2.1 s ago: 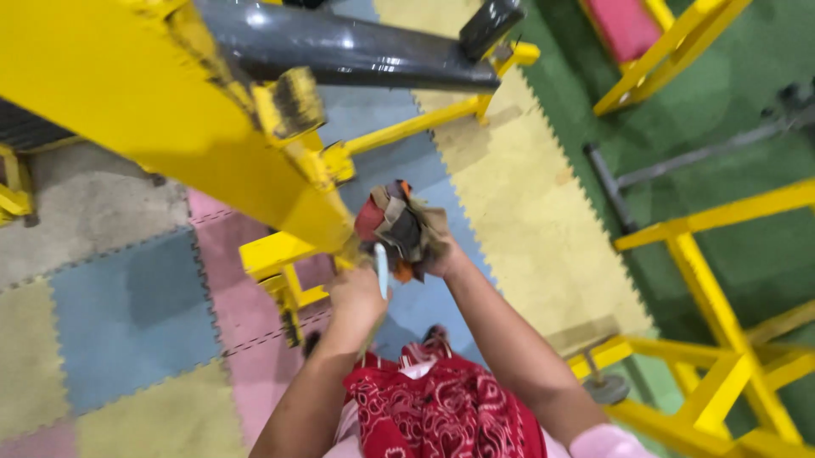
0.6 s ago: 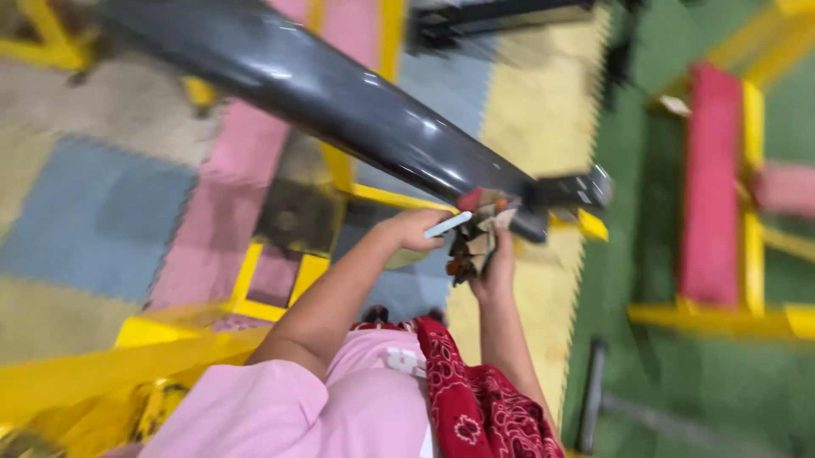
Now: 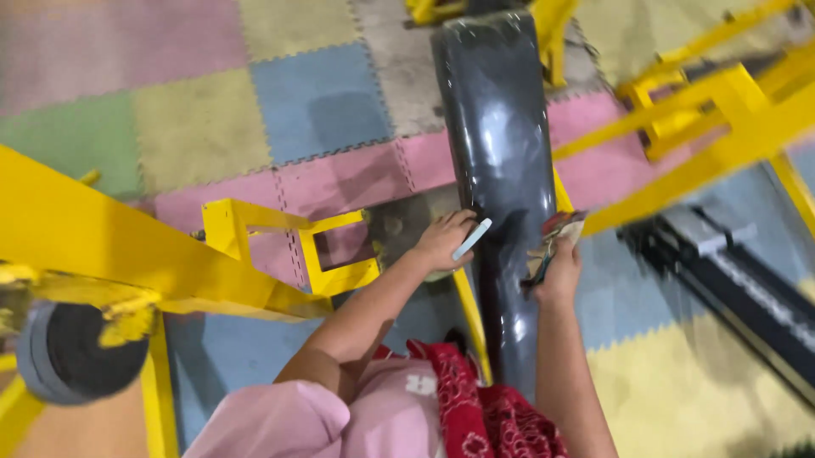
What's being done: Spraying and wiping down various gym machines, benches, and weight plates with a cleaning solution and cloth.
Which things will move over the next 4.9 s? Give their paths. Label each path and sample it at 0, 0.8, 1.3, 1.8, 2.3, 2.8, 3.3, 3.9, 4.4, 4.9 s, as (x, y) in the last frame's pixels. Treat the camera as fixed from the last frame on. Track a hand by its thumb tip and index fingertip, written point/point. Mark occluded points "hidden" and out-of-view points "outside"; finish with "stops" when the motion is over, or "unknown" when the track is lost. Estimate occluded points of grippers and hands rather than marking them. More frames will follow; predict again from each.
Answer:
pale green spray bottle with light blue nozzle: (463, 246) (477, 231) (473, 235) (450, 237) (415, 240) (441, 245) (441, 229) (455, 270) (434, 322) (417, 364)
multicolored patchwork cleaning cloth: (553, 244) (507, 105) (480, 75) (498, 181) (438, 50) (474, 27) (512, 242) (514, 288) (471, 310) (468, 371)
left hand: (469, 257)/(477, 229) (482, 233)/(478, 182) (476, 238)/(471, 189) (456, 246)/(462, 212) (452, 257)/(460, 200) (453, 243)/(453, 195) (446, 233)/(442, 182) (461, 278)/(464, 236) (434, 335)/(439, 320) (422, 379)/(434, 364)
right hand: (561, 237)/(548, 232) (495, 126)/(507, 89) (467, 103)/(465, 63) (480, 211)/(483, 179) (410, 75)/(409, 34) (467, 25)/(482, 11) (524, 233)/(518, 228) (536, 284)/(521, 276) (495, 317)/(478, 297) (498, 378)/(481, 350)

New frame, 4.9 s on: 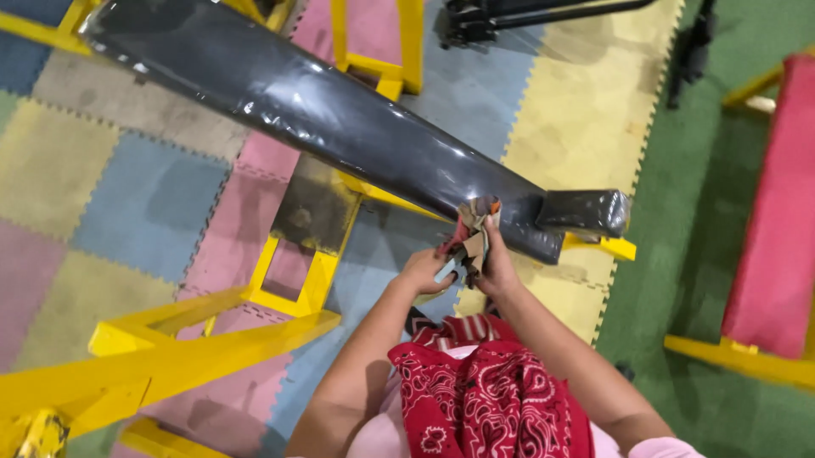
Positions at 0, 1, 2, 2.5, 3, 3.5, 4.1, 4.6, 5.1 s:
pale green spray bottle with light blue nozzle: (441, 275) (579, 271) (560, 250) (543, 248) (553, 256) (542, 263) (542, 259) (542, 242) (565, 218)
multicolored patchwork cleaning cloth: (471, 238) (615, 229) (556, 197) (530, 200) (512, 200) (490, 196) (503, 210) (499, 225) (533, 197)
left hand: (454, 278)/(450, 262) (592, 277)/(579, 251) (570, 252)/(551, 232) (550, 245)/(527, 229) (559, 253)/(530, 243) (548, 261)/(522, 250) (550, 258)/(524, 243) (553, 239)/(520, 239) (575, 210)/(551, 213)
right hand: (491, 219)/(464, 217) (628, 220)/(609, 224) (557, 214)/(541, 196) (541, 228)/(526, 223) (514, 228)/(494, 218) (489, 202)/(481, 182) (503, 232)/(486, 219) (493, 205)/(496, 223) (524, 172)/(520, 196)

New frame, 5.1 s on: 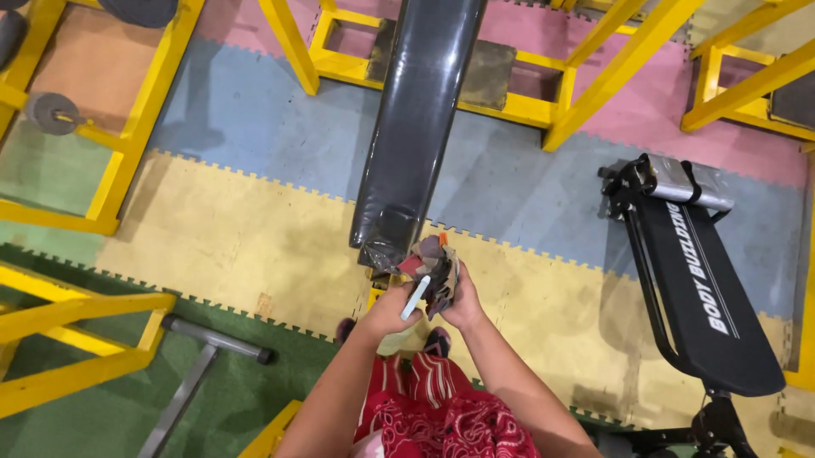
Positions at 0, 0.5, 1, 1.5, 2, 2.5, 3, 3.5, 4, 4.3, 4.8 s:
pale green spray bottle with light blue nozzle: (411, 305) (408, 300) (426, 294) (521, 305) (568, 285) (600, 220) (617, 121) (667, 63) outside outside outside
multicolored patchwork cleaning cloth: (432, 268) (427, 273) (454, 272) (568, 286) (620, 269) (660, 201) outside outside (739, 2) outside outside
left hand: (420, 314)/(417, 292) (415, 310)/(413, 293) (431, 305)/(435, 279) (522, 318)/(526, 295) (567, 301)/(577, 278) (600, 233)/(606, 217) (620, 131)/(632, 109) (674, 73)/(701, 45) outside outside outside
right hand: (457, 258)/(432, 255) (450, 263)/(425, 272) (478, 267)/(452, 266) (589, 273)/(559, 272) (648, 262)/(624, 253) (694, 188)/(662, 185) outside outside outside outside outside

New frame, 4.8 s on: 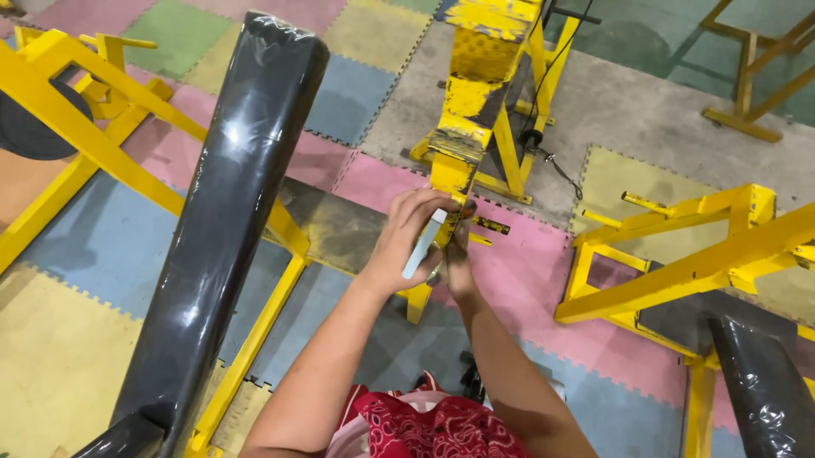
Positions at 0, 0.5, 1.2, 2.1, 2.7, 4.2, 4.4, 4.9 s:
pale green spray bottle with light blue nozzle: (423, 248) (409, 253) (397, 263) (406, 269) (422, 263) (437, 272) (432, 280) (391, 313)
multicolored patchwork cleaning cloth: (458, 219) (515, 112) (515, 165) (585, 128) (510, 107) (470, 205) (482, 210) (425, 191)
left hand: (431, 250)/(447, 203) (420, 255)/(438, 209) (406, 265)/(427, 222) (410, 276)/(439, 239) (432, 270)/(448, 229) (445, 278)/(458, 233) (441, 285)/(468, 242) (408, 317)/(436, 284)
right hand: (454, 229)/(458, 201) (535, 77)/(515, 64) (530, 152)/(528, 128) (492, 56)/(503, 45) (439, 127)/(462, 102) (488, 225)/(479, 215) (498, 230)/(487, 215) (429, 214)/(447, 185)

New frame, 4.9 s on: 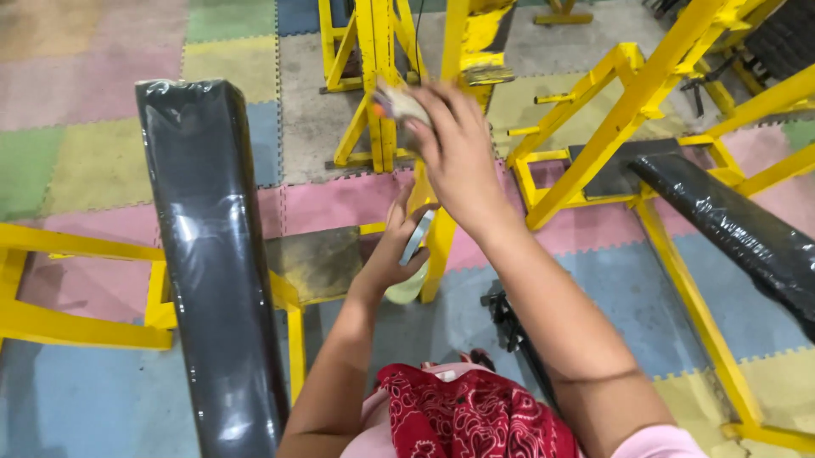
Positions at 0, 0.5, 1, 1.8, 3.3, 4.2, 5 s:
pale green spray bottle with light blue nozzle: (411, 254) (397, 263) (403, 257) (455, 203) (476, 166) (483, 178) (491, 203)
multicolored patchwork cleaning cloth: (400, 108) (477, 116) (471, 208) (486, 146) hidden (488, 170) (519, 168)
left hand: (426, 252)/(436, 207) (405, 260)/(408, 222) (410, 260)/(415, 226) (461, 198)/(466, 162) (481, 170)/(473, 136) (490, 173)/(492, 149) (499, 200)/(507, 174)
right hand: (412, 125)/(415, 93) (467, 142)/(468, 111) (463, 214)/(457, 190) (507, 128)/(484, 128) (403, 140)/(402, 138) (493, 171)/(474, 166) (524, 163)/(505, 166)

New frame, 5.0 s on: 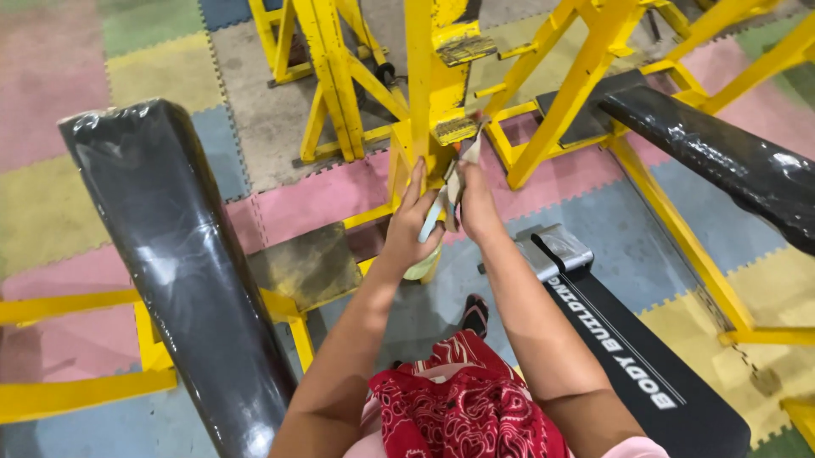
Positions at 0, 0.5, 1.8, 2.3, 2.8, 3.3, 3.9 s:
pale green spray bottle with light blue nozzle: (429, 229) (418, 261) (402, 270) (397, 272) (385, 266) (384, 267) (402, 256)
multicolored patchwork cleaning cloth: (461, 172) (434, 184) (390, 213) (421, 164) (418, 208) (416, 226) (415, 205)
left hand: (439, 223)/(442, 195) (430, 248)/(429, 234) (410, 277)/(398, 254) (405, 278)/(392, 257) (393, 269)/(381, 251) (393, 268)/(382, 249) (409, 260)/(401, 241)
right hand: (466, 168)/(447, 171) (437, 183)/(423, 192) (407, 213)/(407, 212) (415, 205)/(413, 186) (434, 228)/(421, 225) (424, 241)/(410, 235) (431, 229)/(422, 219)

